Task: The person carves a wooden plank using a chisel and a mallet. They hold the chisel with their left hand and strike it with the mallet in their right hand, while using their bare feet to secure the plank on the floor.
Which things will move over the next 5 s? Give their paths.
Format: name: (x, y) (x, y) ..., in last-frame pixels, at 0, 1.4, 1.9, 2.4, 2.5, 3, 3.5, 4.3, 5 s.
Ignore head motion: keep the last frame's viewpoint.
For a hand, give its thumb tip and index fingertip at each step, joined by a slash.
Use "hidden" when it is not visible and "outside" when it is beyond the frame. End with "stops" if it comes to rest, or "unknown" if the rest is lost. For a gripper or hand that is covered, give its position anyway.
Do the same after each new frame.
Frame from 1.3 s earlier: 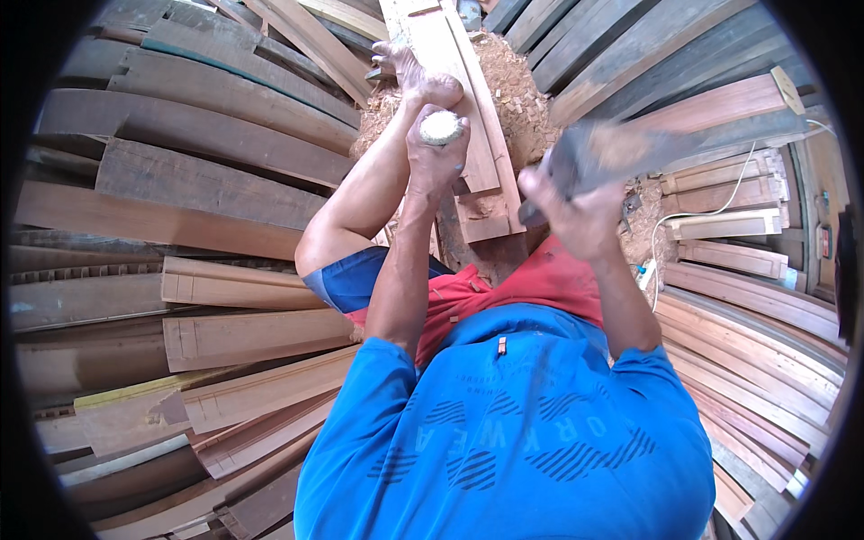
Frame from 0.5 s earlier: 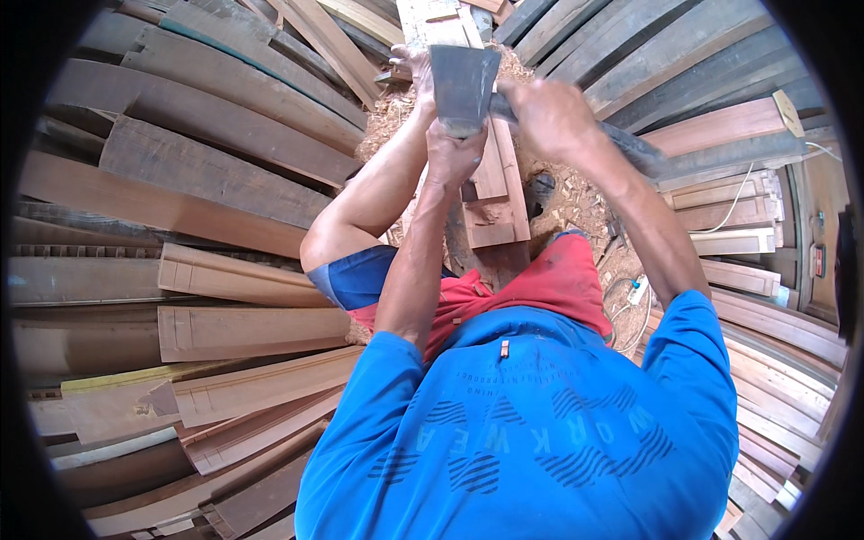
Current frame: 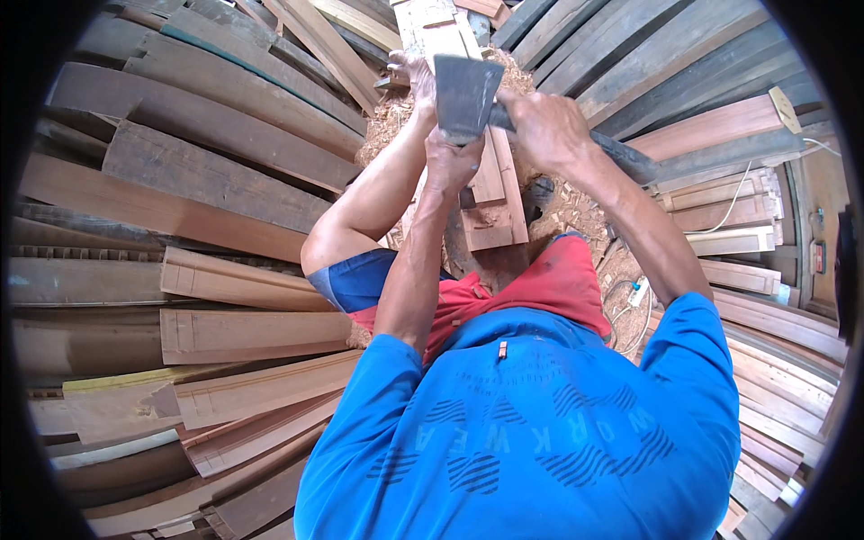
dark hatchet-style mallet with metal head: (505, 116) (676, 100) (603, 67) (573, 115) (607, 111) (545, 154) (535, 73) (639, 141) (551, 93)
chisel with pale mushroomed handle end: (459, 157) (462, 173) (464, 160) (439, 188) (446, 178) (478, 186) (472, 166) (450, 170) (465, 171)
left hand: (483, 128)/(474, 122) (481, 152)/(469, 153) (484, 145)/(474, 149) (460, 172)/(447, 173) (468, 158)/(455, 159) (505, 168)/(492, 166) (494, 153)/(480, 153) (475, 151)/(461, 154) (489, 155)/(475, 156)
right hand: (507, 111)/(511, 84) (581, 93)/(603, 82) outside (544, 156)/(547, 117) (568, 143)/(571, 105) (541, 170)/(545, 146) (524, 116)/(543, 96) (587, 161)/(601, 134) (521, 118)/(536, 95)

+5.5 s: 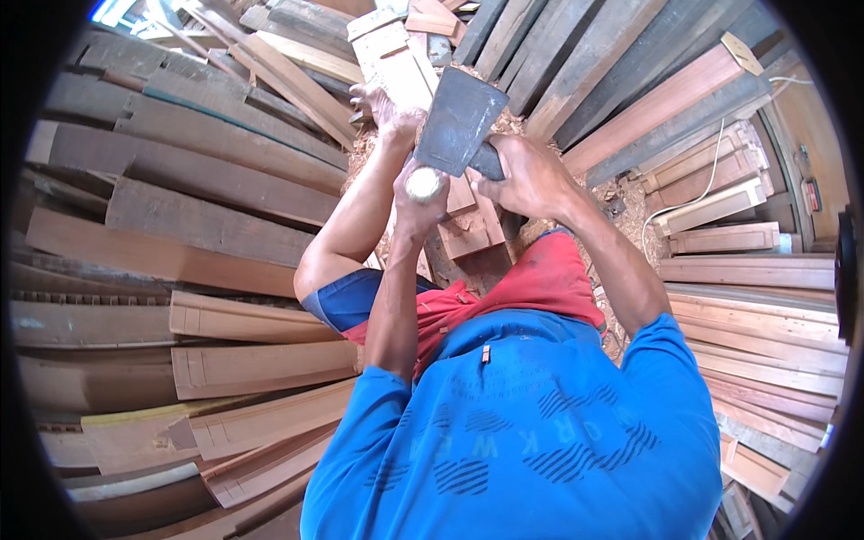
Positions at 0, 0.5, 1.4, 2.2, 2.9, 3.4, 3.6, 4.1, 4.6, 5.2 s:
dark hatchet-style mallet with metal head: (475, 146) (524, 126) (685, 187) (620, 183) (683, 182) (647, 175) (557, 210) (640, 202) (680, 182) (612, 194)
chisel with pale mushroomed handle end: (427, 192) (444, 179) (519, 177) (523, 188) (519, 184) (521, 192) (488, 213) (528, 170) (533, 181) (538, 194)
left hand: (446, 175)/(439, 169) (465, 164)/(456, 165) (553, 178)/(539, 171) (549, 198)/(545, 187) (547, 187)/(539, 178) (552, 199)/(546, 188) (519, 216)/(514, 206) (560, 167)/(548, 162) (564, 182)/(555, 175) (568, 200)/(559, 189)
right hand: (486, 181)/(486, 155) (511, 160)/(517, 133) (672, 173)/(672, 173) (596, 171)/(604, 181) (658, 158)/(663, 167) (621, 155)/(625, 168) (554, 229)/(561, 216) (617, 194)/(623, 196) (658, 159)/(662, 169) (595, 187)/(607, 188)

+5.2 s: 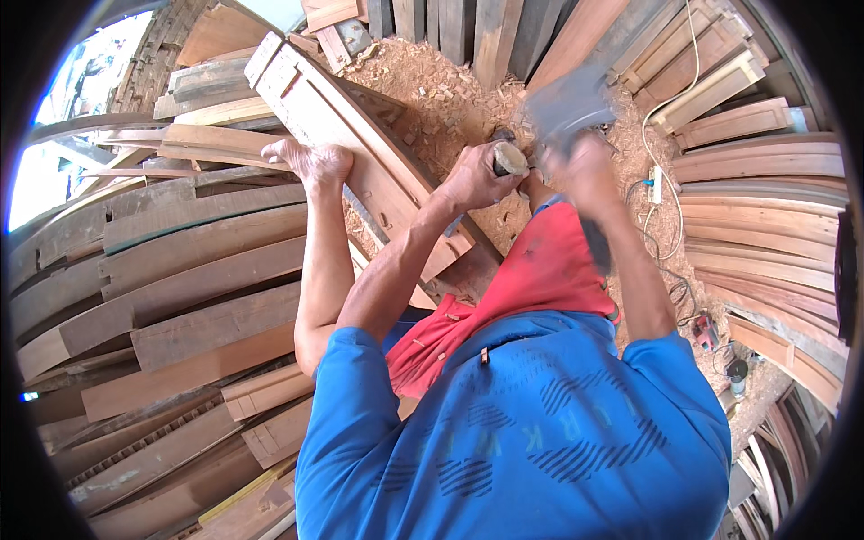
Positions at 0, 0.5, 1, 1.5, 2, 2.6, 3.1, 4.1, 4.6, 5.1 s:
dark hatchet-style mallet with metal head: (578, 146) (608, 143) (634, 124) (639, 127) (597, 132) (608, 153) (656, 133) (554, 171) (641, 136) (624, 139)
chisel with pale mushroomed handle end: (489, 181) (467, 156) (450, 145) (461, 168) (480, 177) (456, 197) (474, 173) (445, 187) (480, 176) (465, 173)
left hand: (525, 176)/(513, 164) (503, 139)/(488, 137) (485, 125)/(467, 123) (496, 152)/(480, 150) (516, 168)/(504, 159) (500, 188)/(482, 182) (510, 161)/(496, 155) (482, 172)/(464, 167) (520, 161)/(504, 158) (502, 156)/(487, 154)
right hand: (553, 147)/(570, 139) (572, 144)/(580, 137) (596, 112)/(604, 109) (603, 112)/(612, 109) (563, 134)/(573, 133) (577, 155)/(585, 150) (625, 115)/(631, 116) (533, 189)/(538, 173) (606, 122)/(617, 120) (590, 138)/(600, 129)

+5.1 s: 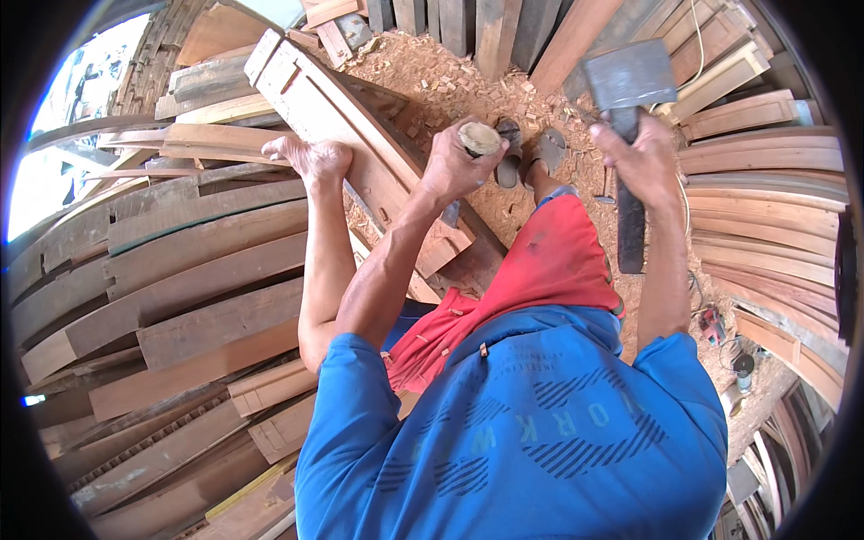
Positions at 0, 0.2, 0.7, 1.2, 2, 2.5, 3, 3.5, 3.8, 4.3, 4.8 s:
dark hatchet-style mallet with metal head: (628, 130) (649, 122) (597, 136) (531, 159) (564, 154) (602, 134) (610, 113) (592, 123) (521, 191) (544, 194) (510, 214)
chisel with pale mushroomed handle end: (467, 165) (474, 173) (459, 170) (462, 188) (444, 180) (472, 181) (481, 177) (462, 184) (431, 210) (448, 226) (376, 232)
left hand: (504, 147)/(489, 145) (511, 161)/(494, 155) (496, 154)/(480, 151) (503, 169)/(487, 162) (483, 159)/(465, 158) (510, 167)/(495, 160) (519, 170)/(506, 159) (500, 172)/(486, 164) (464, 192)/(452, 185) (482, 200)/(465, 193) (391, 205)/(381, 211)
right hand: (593, 129)/(603, 119) (610, 113)/(621, 110) (565, 142)/(577, 131) (530, 185)/(539, 160) (538, 166)/(545, 151) (563, 133)/(582, 133) (570, 101)/(586, 109) (559, 116)/(572, 123) (514, 215)/(523, 196) (517, 188)/(522, 191) (483, 223)/(491, 222)

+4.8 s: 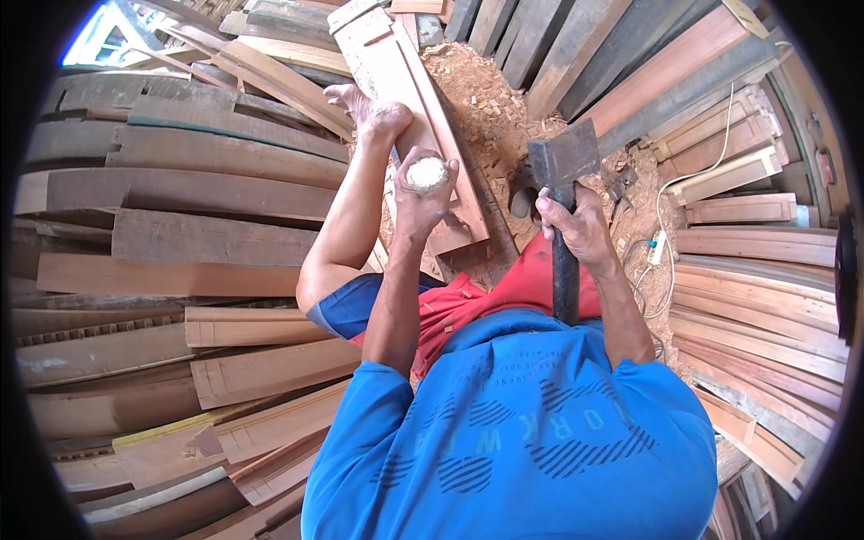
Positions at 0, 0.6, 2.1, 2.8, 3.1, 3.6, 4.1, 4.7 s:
dark hatchet-style mallet with metal head: (564, 200) (575, 170) (501, 174) (471, 174) (523, 206) (568, 210) (585, 203) (634, 240)
chisel with pale mushroomed handle end: (431, 184) (419, 191) (443, 213) (423, 213) (423, 206) (557, 233) (573, 230) (615, 263)
left hand: (456, 163)/(443, 167) (435, 168)/(422, 170) (458, 176)/(446, 168) (443, 179)/(436, 175) (443, 178)/(429, 167) (501, 259)/(505, 205) (316, 256)/(282, 241) (445, 229)/(414, 217)
right hand: (541, 198)/(543, 204) (545, 182)/(548, 175) (497, 190)/(500, 164) (478, 185)/(486, 166) (504, 219)/(501, 208) (552, 210)/(546, 205) (572, 205)/(562, 200) (622, 247)/(616, 224)

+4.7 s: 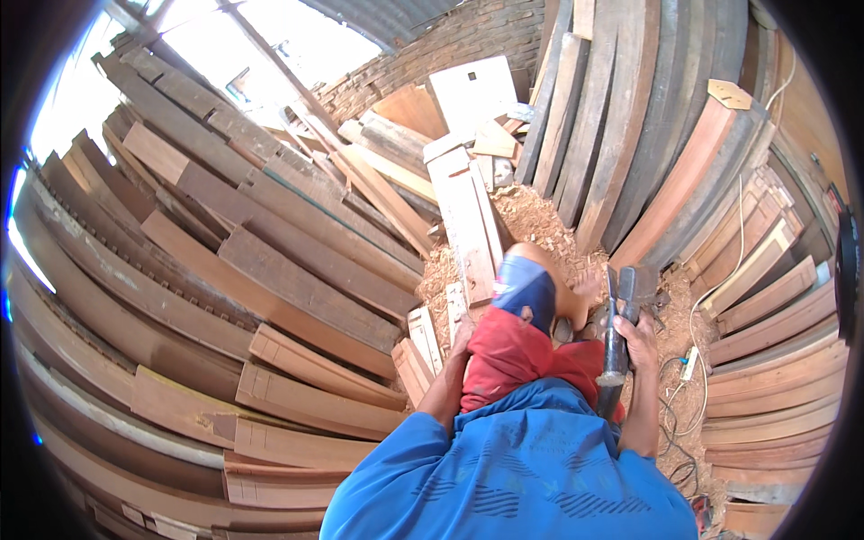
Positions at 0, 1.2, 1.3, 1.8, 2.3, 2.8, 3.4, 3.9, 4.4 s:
dark hatchet-style mallet with metal head: (629, 316) (603, 309) (600, 308) (596, 309) (593, 308) (591, 306) (595, 306) (598, 308) (569, 264)
chisel with pale mushroomed handle end: (614, 337) (592, 330) (590, 331) (587, 330) (584, 331) (583, 328) (586, 329) (587, 329) (558, 292)
carved reddish wooden plank: (473, 238) (461, 234) (463, 234) (463, 238) (469, 245) (471, 242) (464, 256) (470, 257) (478, 244)
left hand: (489, 328)/(466, 318) (454, 324)/(432, 317) (454, 321)/(434, 316) (445, 316)/(427, 311) (455, 307)/(448, 314) (462, 332)/(440, 319) (432, 331)/(440, 327) (453, 326)/(460, 327) (525, 316)/(495, 277)
right hand: (616, 319)/(616, 308) (588, 311)/(593, 311) (585, 311)/(590, 312) (581, 311)/(587, 313) (577, 312)/(583, 312) (576, 309)/(582, 312) (581, 308)/(586, 310) (583, 309)/(586, 307) (549, 264)/(551, 268)

